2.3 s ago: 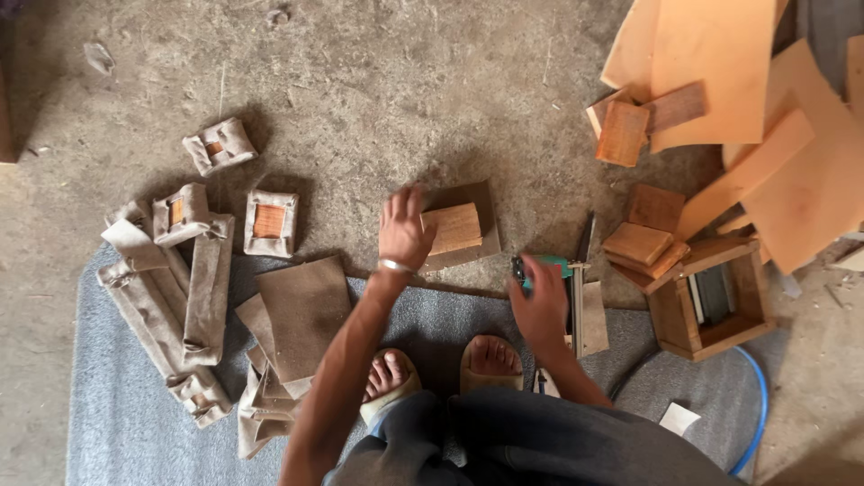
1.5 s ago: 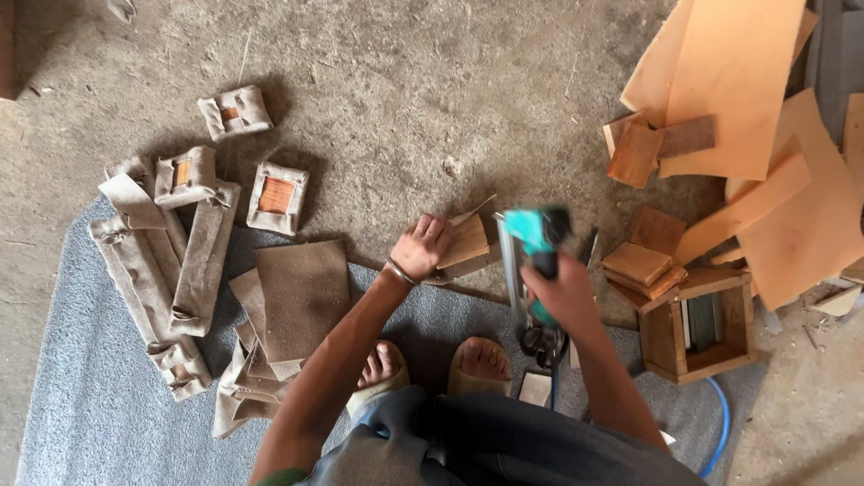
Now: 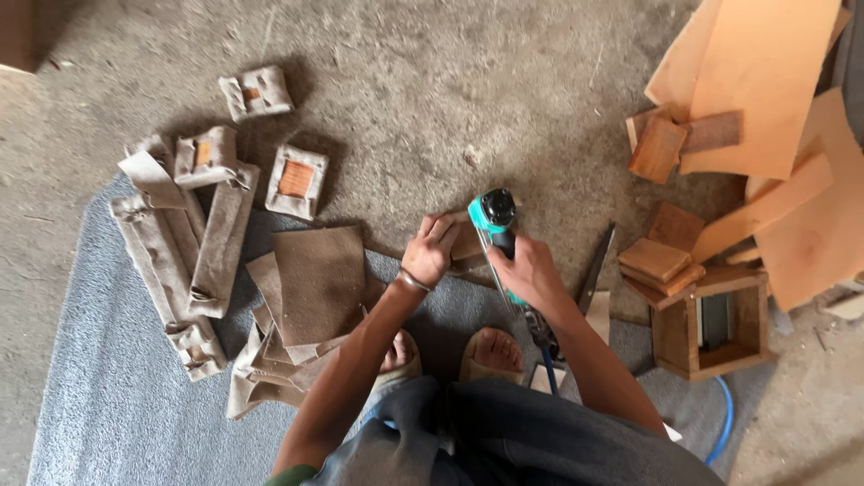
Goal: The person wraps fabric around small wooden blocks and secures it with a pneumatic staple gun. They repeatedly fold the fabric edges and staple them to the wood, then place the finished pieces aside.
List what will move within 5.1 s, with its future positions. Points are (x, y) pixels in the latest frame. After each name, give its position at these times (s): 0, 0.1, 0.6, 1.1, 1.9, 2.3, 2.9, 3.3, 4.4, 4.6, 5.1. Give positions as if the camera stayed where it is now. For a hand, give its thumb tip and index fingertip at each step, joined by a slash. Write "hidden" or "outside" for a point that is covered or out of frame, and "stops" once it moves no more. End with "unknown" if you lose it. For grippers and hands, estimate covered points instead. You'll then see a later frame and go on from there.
teal pneumatic staple gun: (505, 254) (501, 250) (576, 224) (597, 257) (597, 257) (597, 257) (597, 257) (597, 257) (589, 252) (603, 247) (528, 267)
small brown wooden block: (464, 239) (461, 238) (487, 233) (454, 219) (468, 244) (482, 250) (476, 246) (464, 265) (482, 243) stops
brown fabric piece with pale backing: (466, 235) (464, 234) (493, 230) (449, 217) (453, 232) (467, 237) (459, 238) (464, 262) (491, 242) (489, 243) (480, 242)
left hand: (447, 241)/(456, 221) (442, 234)/(450, 222) (478, 245)/(468, 198) (456, 229)/(440, 245) (424, 255)/(462, 219) (455, 257)/(478, 227) (467, 259)/(473, 235) (460, 252)/(460, 233) (450, 262)/(454, 233) (454, 264)/(457, 236) (462, 262)/(460, 235)
right hand: (491, 242)/(503, 244) (486, 249)/(495, 251) (562, 237)/(586, 224) (508, 240)/(522, 221) (478, 205)/(471, 191) (473, 220)/(470, 213) (476, 221)/(473, 219) (472, 254)/(469, 246) (554, 264)/(603, 240) (569, 254)/(593, 245) (516, 266)/(517, 278)

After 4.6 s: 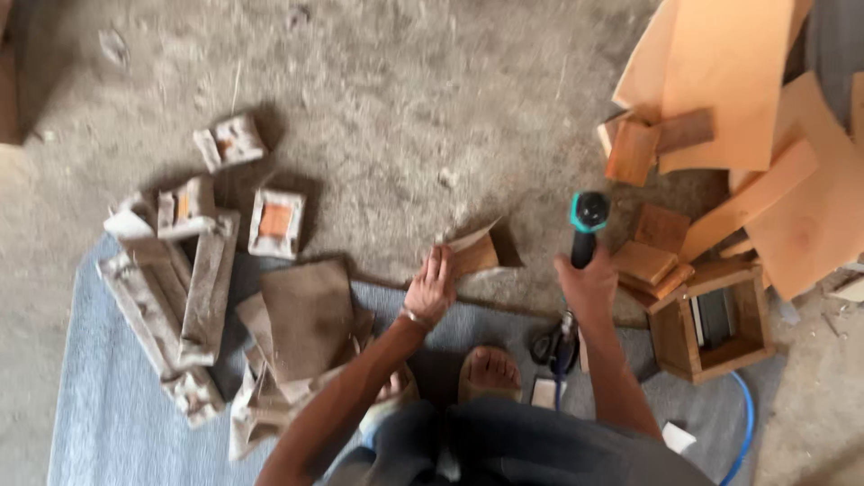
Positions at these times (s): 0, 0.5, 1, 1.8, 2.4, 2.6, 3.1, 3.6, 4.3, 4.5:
teal pneumatic staple gun: (586, 243) (508, 272) (490, 274) (575, 250) stops
small brown wooden block: (471, 257) (469, 256) (460, 260) (463, 256) (460, 270) (466, 274) (461, 277) (457, 274) stops
brown fabric piece with pale backing: (478, 252) (468, 252) (465, 255) (465, 253) (460, 260) (470, 263) (460, 269) (454, 264) stops
left hand: (447, 277)/(446, 249) (454, 274)/(448, 248) (438, 278)/(442, 252) (426, 260)/(428, 255) (445, 283)/(436, 258) (450, 276)/(443, 258) (448, 277)/(445, 265) (446, 274)/(443, 263) (438, 270)/(432, 259) (435, 267)/(433, 258)
right hand: (555, 255)/(580, 243) (499, 272)/(503, 284) (484, 277)/(488, 289) (512, 286)/(511, 255) (468, 271)/(469, 246) (482, 271)/(490, 251) (484, 280)/(487, 262) (467, 267)/(469, 258) stops

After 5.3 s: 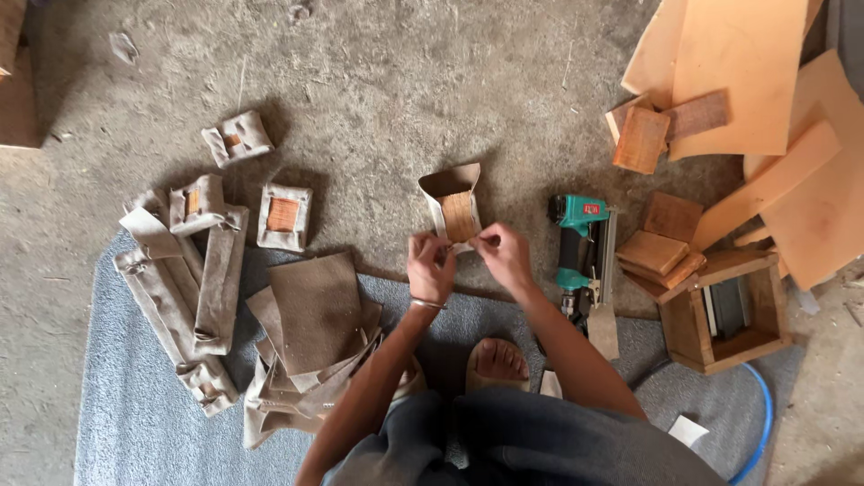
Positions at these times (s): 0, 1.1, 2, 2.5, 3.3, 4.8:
teal pneumatic staple gun: (582, 246) (534, 284) (483, 273) (569, 240) (561, 254) (561, 254)
small brown wooden block: (458, 216) (463, 220) (463, 211) (461, 214) (439, 274) (458, 269)
brown fabric piece with pale backing: (454, 205) (459, 209) (459, 201) (460, 206) (438, 267) (457, 264)
left hand: (449, 252)/(447, 244) (453, 237)/(438, 235) (416, 226)/(420, 226) (424, 222)/(451, 187) (399, 263)/(409, 250) (451, 270)/(448, 260)
right hand: (473, 241)/(483, 238) (529, 286)/(541, 288) (481, 288)/(489, 286) (538, 255)/(579, 224) (461, 268)/(460, 251) (472, 258)/(475, 253)

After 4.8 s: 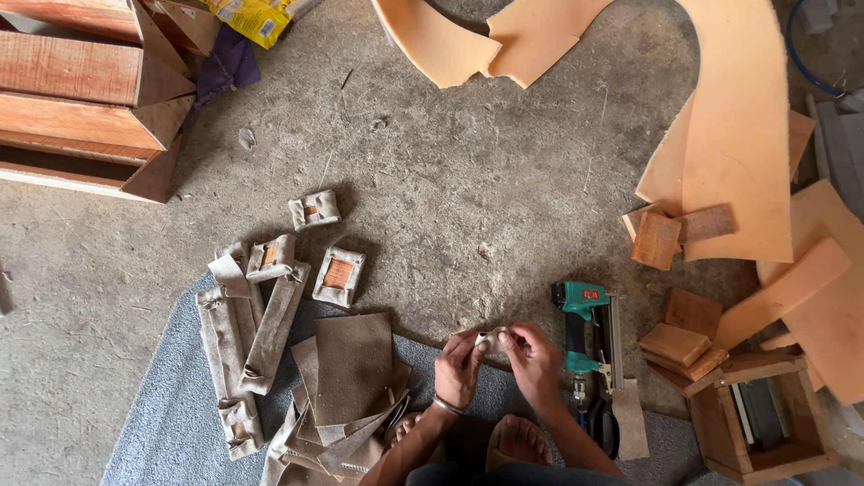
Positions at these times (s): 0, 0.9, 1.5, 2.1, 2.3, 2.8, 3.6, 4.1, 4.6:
teal pneumatic staple gun: (585, 329) (585, 329) (585, 329) (585, 329) (585, 329) (585, 329) (580, 303) (537, 363) (517, 359)
small brown wooden block: (491, 347) (495, 345) (493, 345) (486, 338) (479, 310) (477, 306) (475, 294) (480, 312) (486, 308)
brown fabric piece with pale backing: (490, 342) (495, 338) (493, 340) (486, 342) (479, 310) (477, 306) (475, 294) (479, 312) (485, 305)
left hand: (483, 342)/(482, 333) (483, 348)/(482, 337) (482, 346)/(482, 342) (481, 347)/(475, 350) (479, 336)/(475, 336) (474, 328)/(470, 325) (471, 333)/(487, 313) (479, 342)/(492, 326) (474, 329)/(470, 330)
right hand: (504, 336)/(508, 333) (509, 343)/(508, 329) (501, 337)/(510, 332) (508, 347)/(515, 346) (505, 326)/(512, 325) (495, 319)/(504, 314) (559, 323)/(596, 295) (536, 379)/(530, 358) (522, 377)/(528, 371)

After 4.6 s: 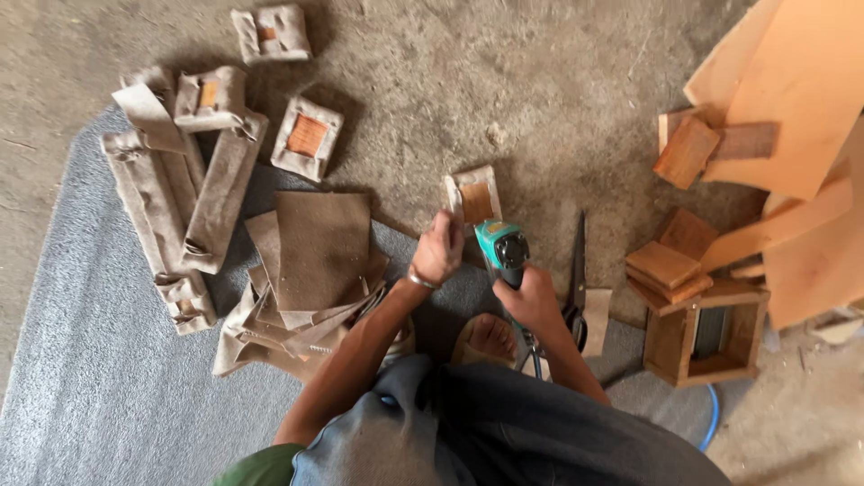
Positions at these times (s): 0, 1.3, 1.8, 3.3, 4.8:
teal pneumatic staple gun: (506, 267) (539, 327) (539, 327) (539, 327) (518, 217)
small brown wooden block: (475, 201) (290, 98) stops
brown fabric piece with pale backing: (475, 198) (290, 101) stops
small orange wooden block: (687, 151) (687, 151) (696, 155) (458, 203) (487, 229)
brown fabric piece with pale backing: (324, 250) (318, 247) (417, 220) (456, 194) (481, 232)
fabric sheet with pale gray backing: hidden (322, 276) (400, 237) (388, 215) (388, 215)
left hand: (457, 222)/(453, 223) (314, 241)/(259, 234) (386, 203)/(395, 186) (440, 170)/(449, 154) (461, 251)/(471, 228)
right hand: (501, 280)/(507, 274) (629, 267)/(649, 257) (657, 164)/(715, 164) (472, 217)/(457, 178) (518, 233)/(533, 239)

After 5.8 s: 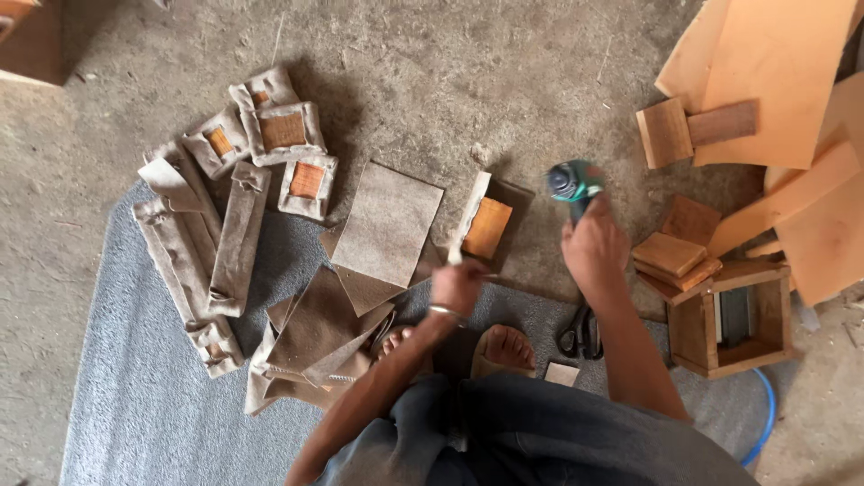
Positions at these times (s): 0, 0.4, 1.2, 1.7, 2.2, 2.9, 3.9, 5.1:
teal pneumatic staple gun: (578, 200) (604, 219) (604, 219) (604, 219) (604, 219) (604, 219) (538, 239) (602, 242)
small orange wooden block: (487, 228) (486, 229) (487, 227) (505, 236) (499, 232) (507, 238) (501, 235) (501, 246)
brown fabric piece with pale backing: (489, 225) (490, 231) (485, 225) (500, 230) (490, 226) (507, 235) (496, 234) (495, 240)
left hand: (481, 273)/(484, 270) (476, 240)/(451, 208) (483, 213)/(502, 198) (479, 242)/(507, 219) (485, 245)/(492, 233) (495, 259)/(501, 215) (493, 253)/(490, 226) (490, 231)/(476, 219)
right hand: (570, 225)/(596, 208) (507, 252)/(520, 267) (500, 207)/(504, 208) (493, 204)/(489, 197) (496, 201)/(493, 198) (557, 239)/(566, 224) (528, 237)/(537, 246) (505, 254)/(505, 237)

